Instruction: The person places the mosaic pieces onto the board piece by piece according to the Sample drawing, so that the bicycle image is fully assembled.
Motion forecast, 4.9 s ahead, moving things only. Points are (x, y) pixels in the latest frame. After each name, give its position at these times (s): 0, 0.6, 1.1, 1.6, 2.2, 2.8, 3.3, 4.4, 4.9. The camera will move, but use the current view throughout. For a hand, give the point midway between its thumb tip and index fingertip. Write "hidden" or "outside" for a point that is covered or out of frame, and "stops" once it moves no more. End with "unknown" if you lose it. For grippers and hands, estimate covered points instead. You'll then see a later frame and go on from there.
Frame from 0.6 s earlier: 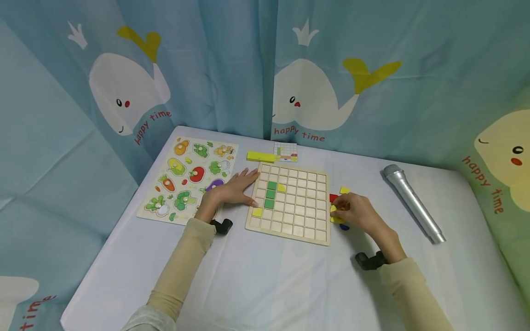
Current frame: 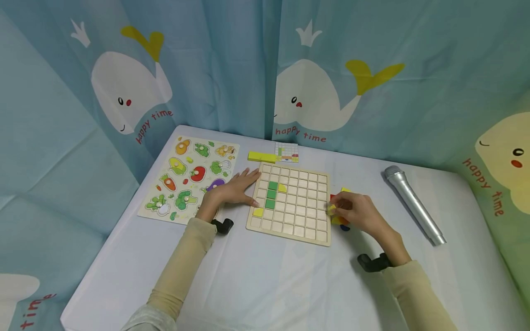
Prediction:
yellow quarter-circle mosaic piece: (331, 210) (319, 209) (298, 211) (284, 209) (271, 212) stops
right hand: (343, 209) (326, 210) (309, 209) (294, 207) (280, 208) (276, 210) (278, 208) (334, 215) (343, 219)

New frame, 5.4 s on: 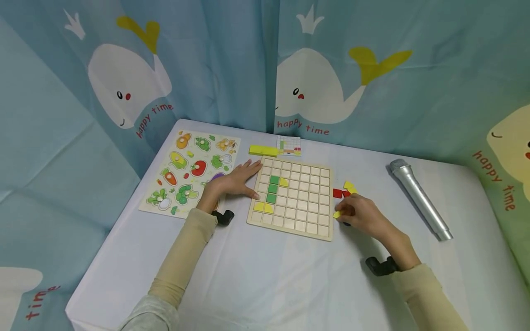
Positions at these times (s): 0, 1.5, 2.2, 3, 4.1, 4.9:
yellow quarter-circle mosaic piece: (337, 214) (324, 209) (297, 209) (267, 209) (256, 214) (258, 216)
right hand: (348, 217) (334, 211) (308, 207) (279, 207) (265, 215) (282, 209)

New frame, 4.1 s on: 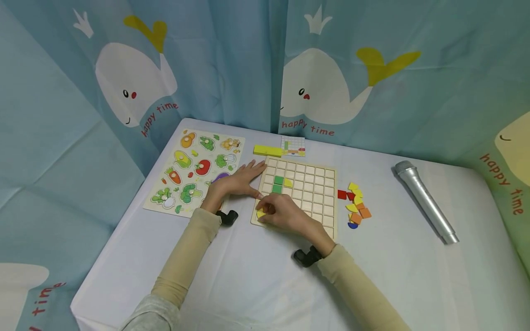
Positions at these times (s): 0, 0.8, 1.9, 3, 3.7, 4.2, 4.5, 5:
yellow quarter-circle mosaic piece: (351, 208) (351, 208) hidden (351, 208) (350, 208) (338, 208) (327, 209) (310, 214)
right hand: (269, 215) (286, 209) (350, 212) (363, 209) (363, 209) (350, 206) (338, 208) (323, 212)

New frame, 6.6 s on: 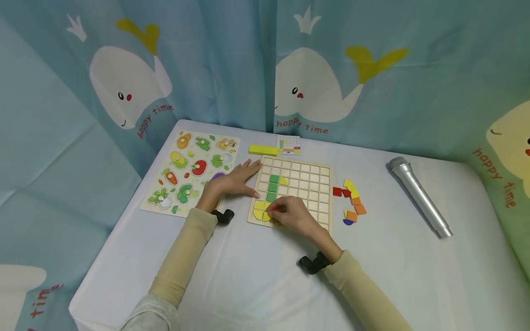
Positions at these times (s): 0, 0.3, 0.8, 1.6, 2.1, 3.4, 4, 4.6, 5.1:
orange square mosaic piece: (356, 201) (356, 201) (356, 201) (356, 201) (356, 201) (358, 202) (354, 200) (336, 196) (317, 198)
right hand: (279, 214) (279, 212) (299, 195) (365, 183) (373, 198) (369, 204) (367, 201) (347, 195) (329, 198)

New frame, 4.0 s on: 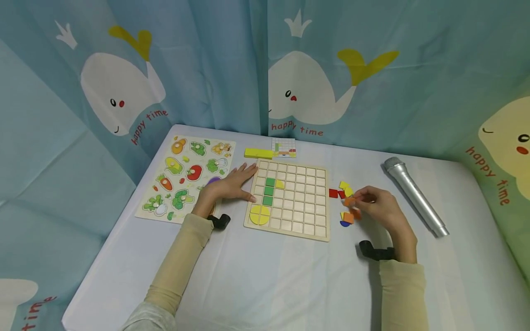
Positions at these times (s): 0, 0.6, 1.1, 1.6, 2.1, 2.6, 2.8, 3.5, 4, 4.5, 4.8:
orange square mosaic piece: (349, 201) (331, 198) (312, 200) (289, 204) (278, 211) stops
right hand: (363, 202) (343, 197) (324, 200) (303, 205) (291, 212) (288, 214) (290, 212) (321, 213) (349, 217) (359, 220) (358, 220)

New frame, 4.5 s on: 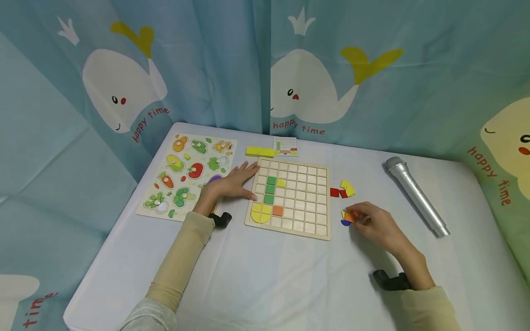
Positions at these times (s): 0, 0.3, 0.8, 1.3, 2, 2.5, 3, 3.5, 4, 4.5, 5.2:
orange square mosaic piece: (349, 216) (349, 216) (348, 212) (335, 212) (314, 209) (298, 209) (289, 212) stops
right hand: (360, 219) (359, 219) (360, 215) (345, 214) (324, 212) (309, 212) (299, 214) (299, 214) (321, 212) (350, 214) (373, 217)

